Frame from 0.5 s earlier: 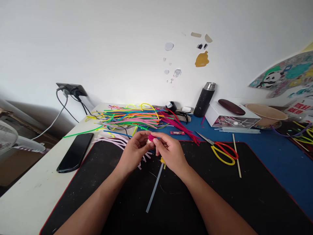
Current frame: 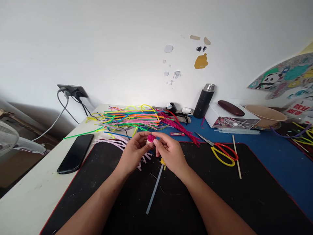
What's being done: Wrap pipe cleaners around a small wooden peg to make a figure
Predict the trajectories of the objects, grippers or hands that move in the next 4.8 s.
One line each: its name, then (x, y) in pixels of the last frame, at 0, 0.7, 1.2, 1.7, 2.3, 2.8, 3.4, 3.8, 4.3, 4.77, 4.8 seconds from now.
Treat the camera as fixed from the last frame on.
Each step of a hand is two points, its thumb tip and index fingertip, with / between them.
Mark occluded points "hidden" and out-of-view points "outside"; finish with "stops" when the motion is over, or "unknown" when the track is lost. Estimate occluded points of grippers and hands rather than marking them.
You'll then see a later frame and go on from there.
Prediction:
left hand: (155, 143)/(151, 135) (154, 141)/(151, 133) (150, 138)/(149, 135) (154, 144)/(153, 135) (153, 142)/(150, 134) (151, 141)/(148, 132) (154, 144)/(151, 133) (154, 144)/(151, 131) (154, 143)/(152, 128) (152, 141)/(151, 128) (153, 141)/(151, 129)
right hand: (154, 141)/(150, 134) (154, 141)/(151, 134) (156, 139)/(153, 132) (155, 141)/(153, 136) (154, 141)/(152, 135) (153, 143)/(151, 137) (154, 142)/(151, 137) (155, 142)/(154, 142) (155, 139)/(154, 142) (155, 139)/(153, 137) (155, 139)/(153, 136)

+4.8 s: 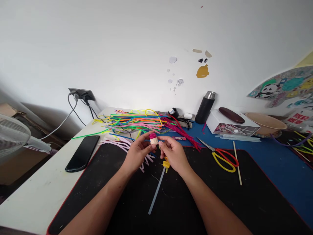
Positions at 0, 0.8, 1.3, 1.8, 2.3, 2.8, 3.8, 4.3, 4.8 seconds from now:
left hand: (156, 144)/(155, 132) (157, 145)/(155, 132) (156, 144)/(154, 132) (156, 143)/(153, 130) (151, 139)/(151, 134) (153, 141)/(149, 137) (155, 143)/(155, 133) (153, 141)/(153, 132) (149, 139)/(149, 131)
right hand: (159, 142)/(156, 139) (157, 142)/(154, 140) (156, 144)/(152, 140) (159, 140)/(155, 138) (157, 142)/(153, 141) (150, 146)/(149, 145) (154, 144)/(151, 146) (154, 142)/(154, 147) (157, 141)/(155, 144)

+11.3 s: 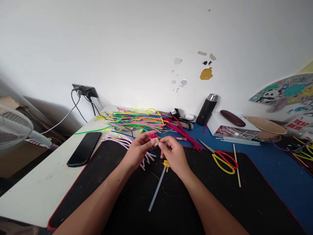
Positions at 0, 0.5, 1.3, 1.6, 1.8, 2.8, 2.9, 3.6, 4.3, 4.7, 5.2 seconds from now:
left hand: (156, 140)/(156, 132) (156, 140)/(156, 132) (160, 144)/(158, 129) (160, 144)/(157, 132) (159, 147)/(158, 130) (160, 146)/(159, 132) (159, 145)/(159, 132) (159, 143)/(158, 131) (160, 144)/(159, 132) stops
right hand: (159, 142)/(160, 144) (159, 141)/(160, 143) (161, 141)/(161, 142) (161, 140)/(161, 141) (162, 139)/(162, 140) (161, 141)/(160, 142) (160, 141)/(160, 143) (160, 142)/(160, 142) (167, 135)/(165, 138) (174, 133)/(173, 138) (177, 132)/(177, 138)

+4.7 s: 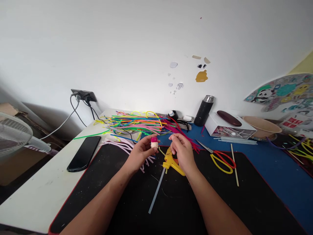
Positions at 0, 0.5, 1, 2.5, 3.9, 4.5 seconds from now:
right hand: (171, 135)/(171, 140) (175, 134)/(175, 140) (177, 131)/(177, 141) (175, 132)/(171, 139) (166, 140)/(166, 146) (162, 141)/(166, 146)

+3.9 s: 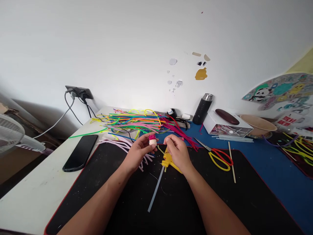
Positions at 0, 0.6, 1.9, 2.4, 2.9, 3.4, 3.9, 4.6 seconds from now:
right hand: (166, 138)/(165, 145) (161, 139)/(165, 144) (169, 133)/(168, 140) (163, 136)/(167, 141) (178, 125)/(182, 133) (177, 128)/(167, 134) (178, 130)/(169, 135) (175, 137)/(167, 141)

